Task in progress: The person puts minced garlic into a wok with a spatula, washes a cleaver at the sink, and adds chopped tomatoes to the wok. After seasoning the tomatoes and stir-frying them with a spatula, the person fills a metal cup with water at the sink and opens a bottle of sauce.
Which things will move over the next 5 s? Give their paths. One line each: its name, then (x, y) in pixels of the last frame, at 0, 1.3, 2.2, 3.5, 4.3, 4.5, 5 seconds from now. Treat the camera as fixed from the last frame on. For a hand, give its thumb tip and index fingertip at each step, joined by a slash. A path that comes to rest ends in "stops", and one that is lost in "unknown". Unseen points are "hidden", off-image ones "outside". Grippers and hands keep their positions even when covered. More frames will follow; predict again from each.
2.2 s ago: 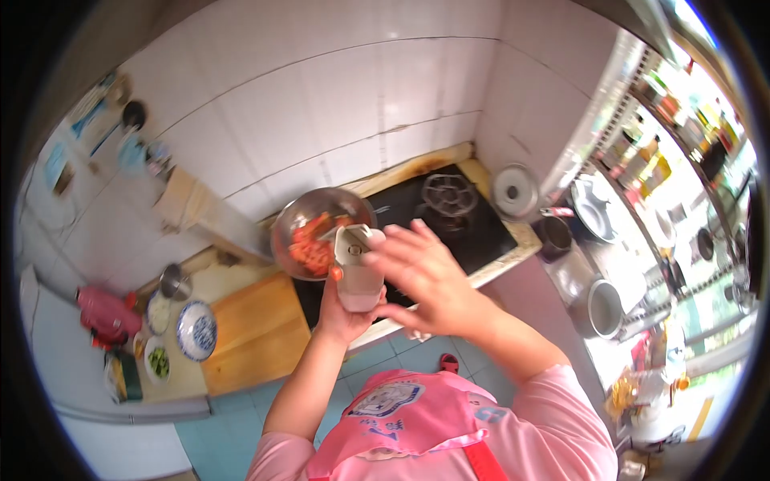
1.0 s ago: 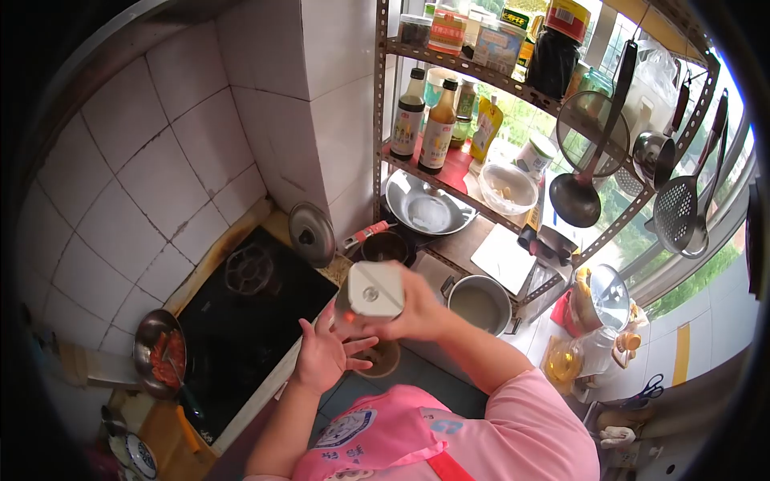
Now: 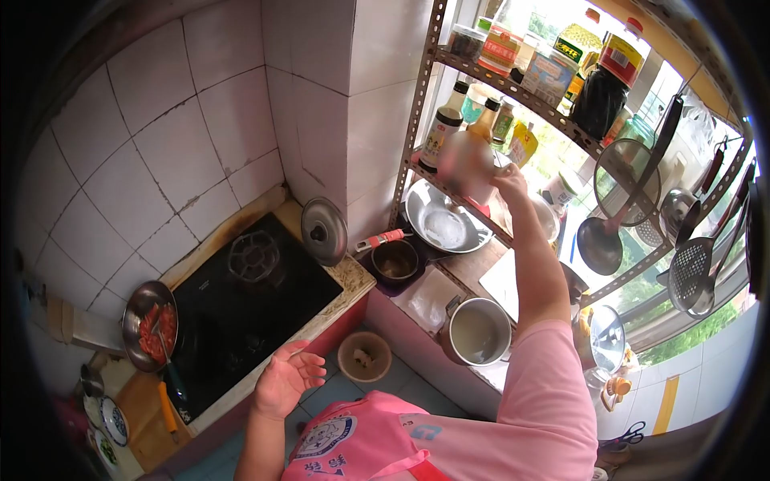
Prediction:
slotted metal spatula with black handle: (166, 356) (166, 356) (157, 326) (127, 351) (139, 307) (164, 313) (151, 334)
chopped tomatoes: (158, 332) (158, 332) (158, 335) (140, 350) (149, 334) (157, 332) (153, 341)
left hand: (271, 356)/(305, 342) (145, 398)/(150, 390) (158, 409)/(163, 403) (158, 409)/(155, 397) stops
right hand: (482, 177)/(498, 166) (210, 385)/(209, 370) (165, 348)/(164, 333) (123, 349)/(112, 344) (140, 310)/(136, 300) (163, 309)/(173, 306) (154, 338)/(153, 328)

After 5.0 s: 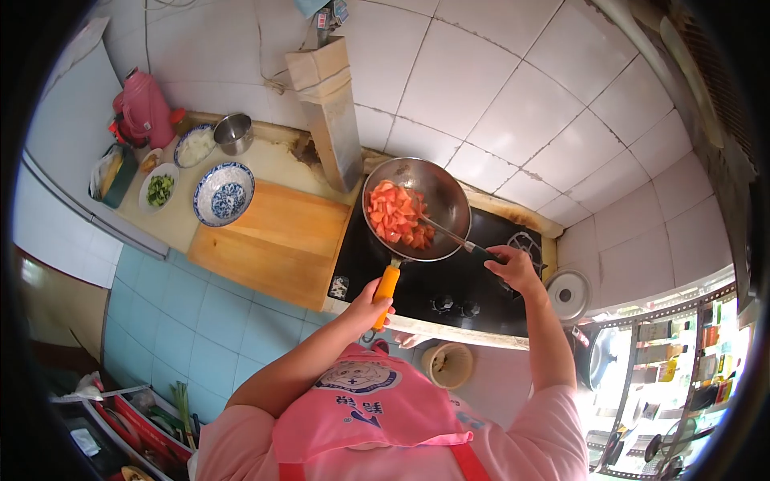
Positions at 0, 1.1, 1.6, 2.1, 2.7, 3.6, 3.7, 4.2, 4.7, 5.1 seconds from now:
slotted metal spatula with black handle: (455, 237) (477, 218) (487, 249) (480, 226) (436, 246) (432, 255) stops
chopped tomatoes: (398, 214) (411, 212) (417, 222) (409, 214) stops
left hand: (390, 299)/(386, 282) (391, 299)/(387, 283) (391, 300)/(387, 285) (391, 299)/(387, 285) (355, 290)/(358, 287) (269, 303)/(281, 303) (254, 292)/(267, 292) (172, 233)/(181, 236) (156, 208)/(164, 211) (175, 186)/(181, 191)
right hand: (488, 264)/(489, 253) (501, 244)/(505, 231) (545, 271)/(540, 263) (526, 263)/(522, 250) (458, 303)/(460, 283) (328, 382)/(327, 367) (299, 369)/(298, 353) (219, 267)/(231, 265) (228, 208)/(229, 214) (225, 213)/(227, 214)

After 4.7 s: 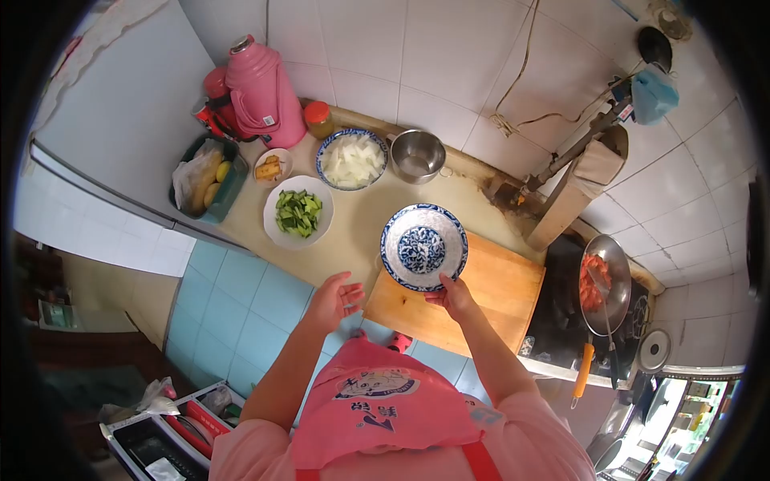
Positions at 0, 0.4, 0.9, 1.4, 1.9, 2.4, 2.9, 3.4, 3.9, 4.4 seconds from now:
empty blue and white patterned bowl: (423, 248) (422, 251) (366, 225) (361, 220) (356, 216) (356, 216) (356, 216) (356, 216) hidden hidden
metal cup with handle: (416, 156) (416, 156) (416, 156) (416, 156) (416, 156) (429, 166) (433, 246) (475, 446) outside outside
left hand: (344, 274)/(349, 273) (355, 232)/(357, 233) (295, 245)/(302, 249) (275, 238)/(280, 238) (265, 248)/(272, 253) (259, 240)/(268, 241) (365, 230)/(378, 212) (484, 430)/(491, 408) outside outside
right hand: (442, 273)/(434, 274) (438, 279)/(432, 274) (379, 250)/(375, 247) (369, 244)/(365, 245) (421, 193)/(421, 202) (427, 183)/(422, 180) (443, 279)/(441, 263) (468, 478)/(471, 463) outside outside

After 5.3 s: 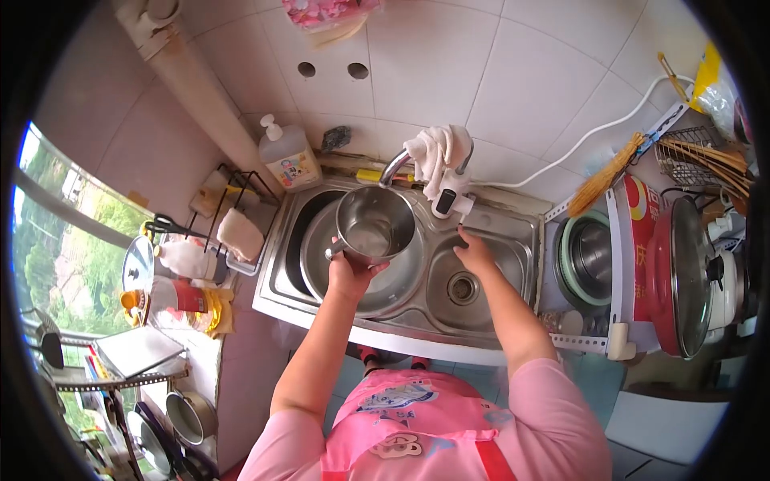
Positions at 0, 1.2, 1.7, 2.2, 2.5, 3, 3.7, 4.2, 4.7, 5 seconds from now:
metal cup with handle: (374, 224) (364, 222) (370, 227) (347, 219) (359, 216) (363, 220) (367, 215) (371, 216) (377, 223) (377, 225)
left hand: (337, 237)/(361, 231) (344, 225)/(367, 222) (346, 238)/(367, 237) (319, 217)/(320, 212) (339, 226)/(333, 198) (317, 224)/(341, 226) (325, 228)/(352, 227) (329, 232)/(355, 226) (335, 237)/(359, 232) (334, 237)/(358, 233)
right hand: (456, 245)/(458, 227) (472, 292)/(468, 291) (468, 322)/(465, 321) (463, 327)/(460, 326) (457, 327)/(455, 323) (461, 239)/(469, 217) (454, 255)/(462, 226) (436, 308)/(434, 300) (430, 320)/(428, 312) (428, 320)/(427, 312)

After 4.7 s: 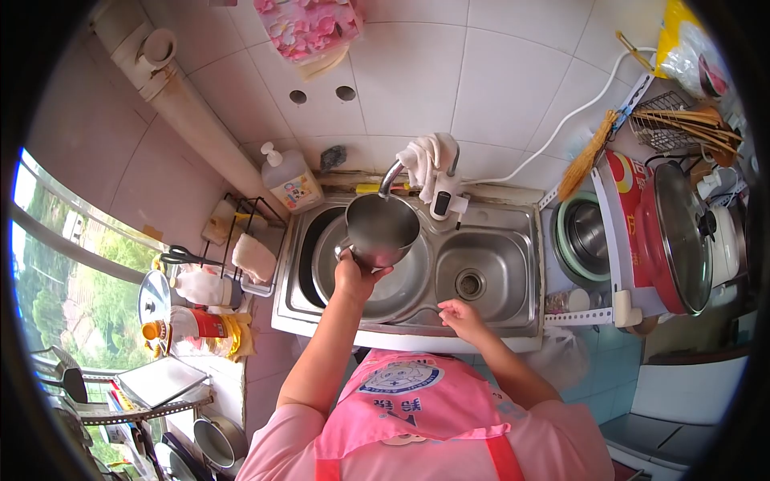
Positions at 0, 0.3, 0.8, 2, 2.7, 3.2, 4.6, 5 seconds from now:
left hand: (345, 247)/(365, 240) (344, 247)/(365, 242) (345, 248)/(366, 241) (345, 252)/(364, 248) (350, 258)/(367, 256) (346, 266)/(325, 246) (361, 244)/(362, 244) (361, 248)/(362, 246)

